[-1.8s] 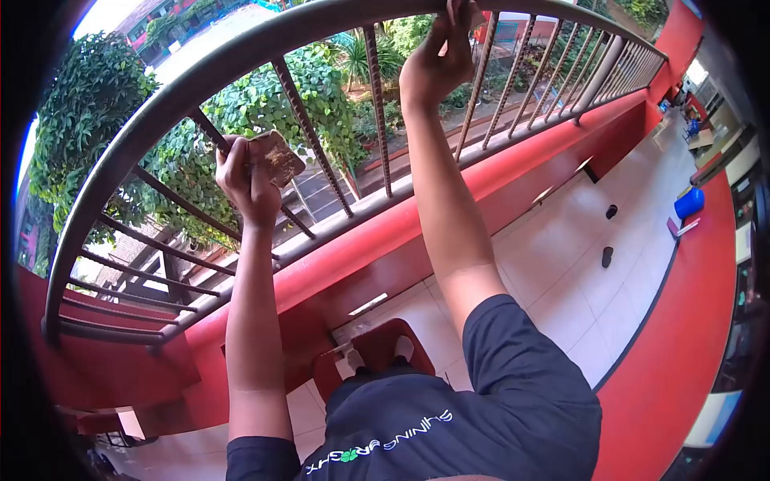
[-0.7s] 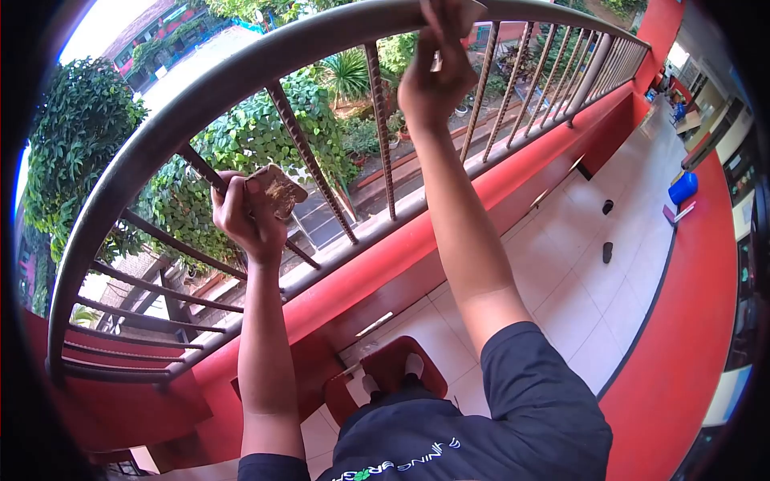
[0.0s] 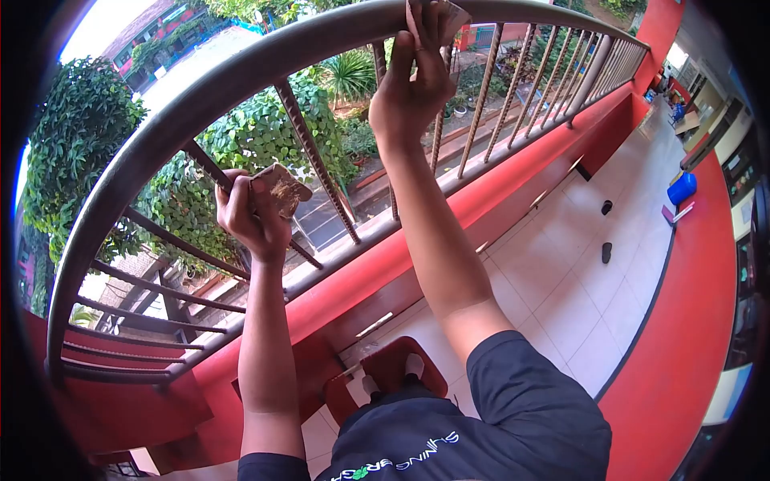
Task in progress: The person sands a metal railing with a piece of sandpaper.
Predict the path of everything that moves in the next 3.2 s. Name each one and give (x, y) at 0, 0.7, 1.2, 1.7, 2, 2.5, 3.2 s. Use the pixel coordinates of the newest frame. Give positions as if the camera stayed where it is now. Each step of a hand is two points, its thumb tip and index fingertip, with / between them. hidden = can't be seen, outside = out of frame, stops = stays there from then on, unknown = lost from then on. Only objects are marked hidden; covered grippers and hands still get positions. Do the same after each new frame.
folded reddish sandpaper with pale backing: (440, 22) (244, 58) (268, 24) (135, 133) (214, 58) (305, 24) (234, 66)
left hand: (255, 178)/(256, 185) (260, 179)/(258, 191) (259, 182)/(258, 194) (261, 193)/(258, 192) (263, 189)/(257, 201) (264, 184)/(259, 193) (265, 188)/(260, 192)
right hand: (390, 35)/(392, 7) (234, 120)/(211, 95) (252, 37)/(248, 16) (118, 199)/(119, 152) (162, 83)/(189, 57) (264, 27)/(276, 22) (199, 74)/(210, 51)

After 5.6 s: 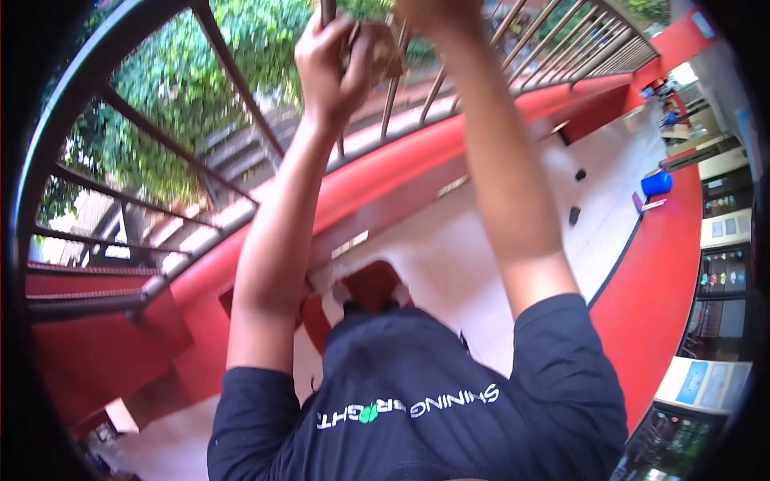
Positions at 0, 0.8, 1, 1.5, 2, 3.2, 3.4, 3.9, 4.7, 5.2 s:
worn brown sandpaper piece: (384, 54) (375, 47) (375, 50) (373, 59) hidden (376, 66) (376, 73) (377, 73) (378, 74) (378, 60)
folded reddish sandpaper with pale backing: hidden outside outside outside outside outside outside outside (560, 199) (455, 327)
left hand: (361, 32)/(358, 33) (365, 43)/(358, 43) (369, 40)/(361, 38) (362, 49)/(364, 37) (372, 59)/(372, 40) (372, 52)/(368, 45) (371, 52)/(367, 51) (379, 56)/(372, 39) (369, 49)/(359, 54) (367, 43)/(358, 49)
right hand: outside outside outside outside outside outside outside outside (566, 193)/(561, 186) (474, 318)/(462, 306)

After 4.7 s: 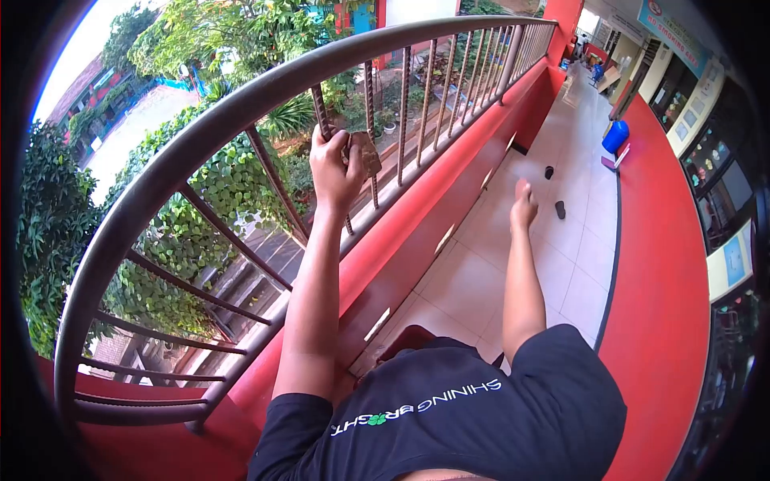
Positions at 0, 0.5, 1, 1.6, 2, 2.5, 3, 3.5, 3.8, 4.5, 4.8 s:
worn brown sandpaper piece: (366, 154) (363, 144) (359, 149) (354, 117) (368, 132) hidden hidden hidden hidden hidden hidden
folded reddish sandpaper with pale backing: (527, 190) (501, 345) (483, 155) (358, 22) (337, 35) (398, 15) (367, 22) (376, 43) (360, 30) (375, 61) (324, 47)
left hand: (354, 139)/(349, 145) (351, 135)/(347, 141) (347, 140)/(342, 149) (349, 114)/(358, 113) (355, 129)/(359, 132) (363, 138)/(364, 144) (348, 129)/(343, 138) (360, 133)/(357, 142) (359, 132)/(356, 140) (356, 128)/(351, 135) (354, 125)/(351, 132)
right hand: (528, 183)/(523, 181) (513, 329)/(498, 325) (502, 146)/(489, 145) (367, 24)/(357, 30) (347, 28)/(338, 36) (399, 17)/(395, 17) (370, 17)/(368, 28) (383, 22)/(388, 33) (363, 26)/(365, 40) (376, 19)/(379, 30) (328, 31)/(328, 50)

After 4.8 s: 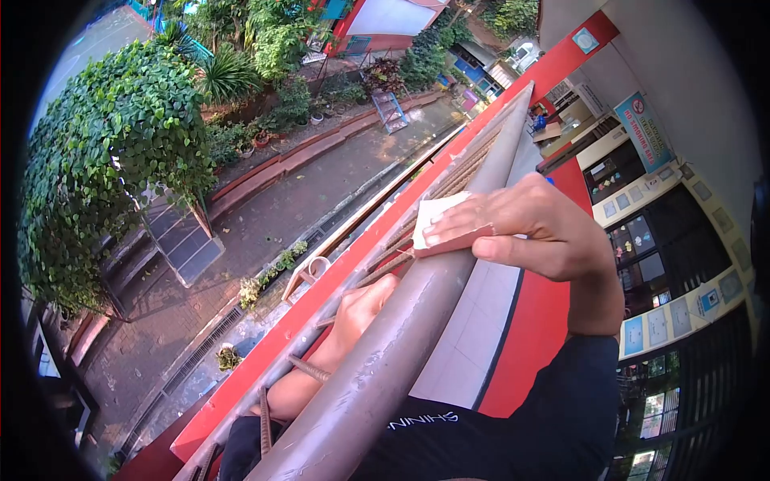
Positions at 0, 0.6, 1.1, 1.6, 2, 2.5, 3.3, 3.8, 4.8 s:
worn brown sandpaper piece: hidden hidden hidden hidden hidden hidden (416, 332) (415, 336) (408, 318)
folded reddish sandpaper with pale backing: (448, 225) (444, 253) (454, 212) (507, 164) (450, 211) (461, 177) (488, 231) (509, 191) (433, 323)
left hand: (413, 306)/(402, 306) (409, 305)/(399, 302) (413, 306)/(409, 291) (407, 310)/(405, 289) (406, 311)/(404, 297) (409, 306)/(415, 291) (407, 324)/(405, 316) (423, 336)/(390, 320) (410, 314)/(393, 300)
right hand: (476, 218)/(441, 220) (469, 248)/(434, 219) (501, 187)/(468, 174) (512, 191)/(498, 181) (466, 232)/(437, 211) (481, 176)/(464, 179) (474, 282)/(460, 256) (519, 202)/(508, 190) (438, 309)/(432, 317)

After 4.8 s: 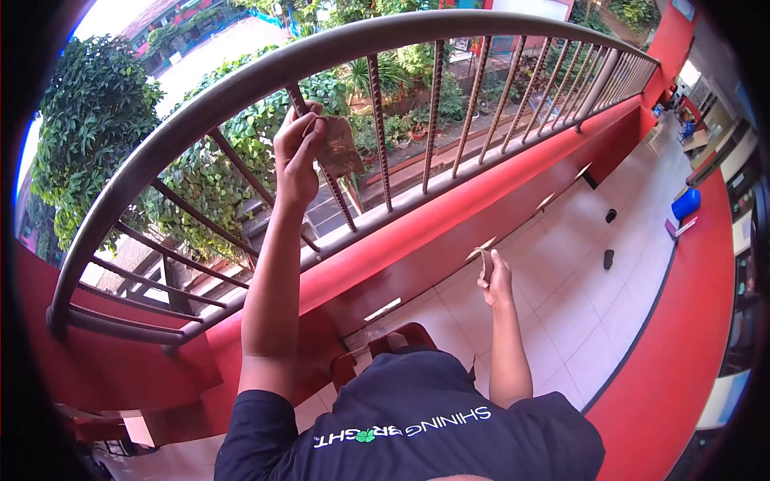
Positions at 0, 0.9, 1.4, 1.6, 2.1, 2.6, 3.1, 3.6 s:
worn brown sandpaper piece: (338, 146) (115, 237) (192, 244) stops
folded reddish sandpaper with pale backing: (486, 263) (464, 287) (417, 45) (287, 53) (204, 106) (241, 79) (248, 59) (165, 140)
left hand: (319, 123)/(323, 123) (90, 241)/(101, 229) (175, 237)/(178, 238) stops
right hand: (495, 247)/(486, 255) (474, 278)/(466, 256) (406, 59)/(410, 38) (237, 68)/(259, 39) (199, 116)/(194, 88) (174, 152)/(167, 125) (226, 76)/(232, 56) (165, 171)/(157, 148)

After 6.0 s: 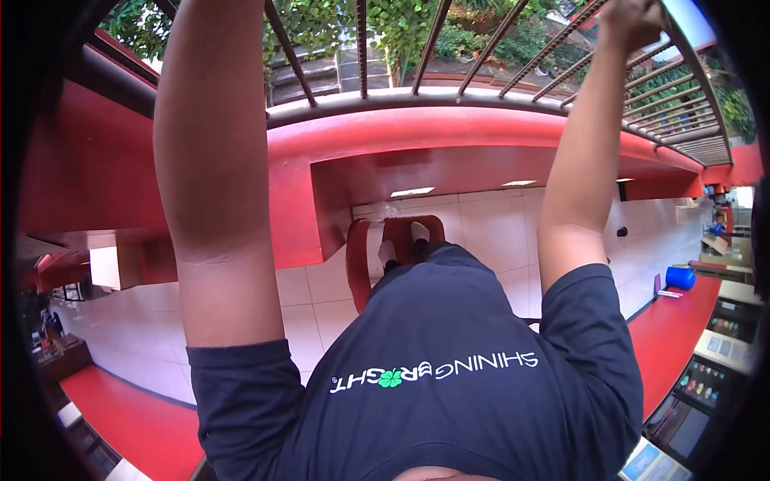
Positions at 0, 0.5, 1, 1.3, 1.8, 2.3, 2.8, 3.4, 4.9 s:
folded reddish sandpaper with pale backing: hidden hidden hidden hidden hidden outside (674, 12) outside hidden

